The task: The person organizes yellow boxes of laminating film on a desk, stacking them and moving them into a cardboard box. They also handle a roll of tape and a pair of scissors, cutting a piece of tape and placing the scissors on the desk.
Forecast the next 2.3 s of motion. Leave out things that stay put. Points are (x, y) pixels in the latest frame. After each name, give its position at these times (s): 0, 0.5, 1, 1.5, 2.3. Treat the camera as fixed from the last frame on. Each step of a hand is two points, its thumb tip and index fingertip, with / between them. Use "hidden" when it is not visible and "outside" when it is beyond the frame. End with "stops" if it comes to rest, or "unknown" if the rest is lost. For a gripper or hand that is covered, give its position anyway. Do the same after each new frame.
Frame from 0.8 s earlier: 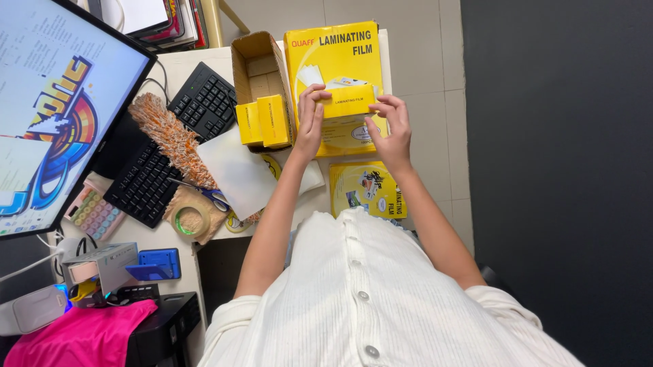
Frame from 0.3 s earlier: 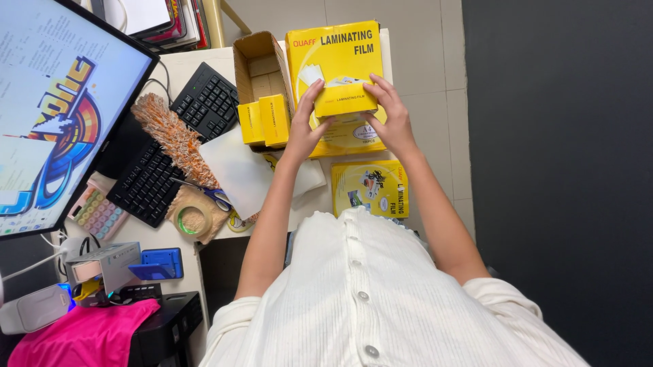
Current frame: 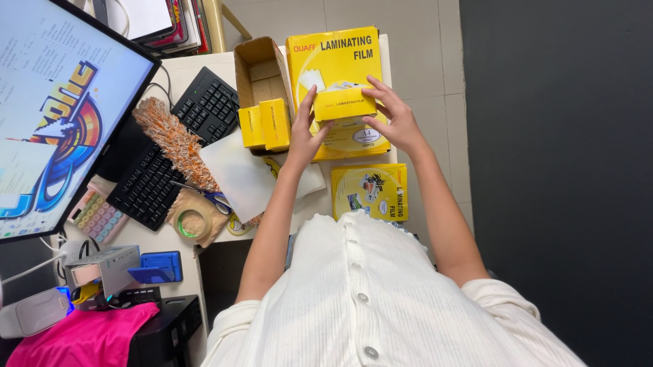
strip of clear tape: hidden hidden hidden (331, 137) (345, 132)
left hand: (333, 122)/(315, 86) (333, 121)/(316, 85) (335, 129)/(322, 94) (314, 131)/(324, 111) (318, 133)/(318, 129)
right hand: (363, 119)/(362, 91) (367, 117)/(366, 116) (362, 135)/(357, 132) (350, 146)/(343, 142) (362, 145)/(351, 116)

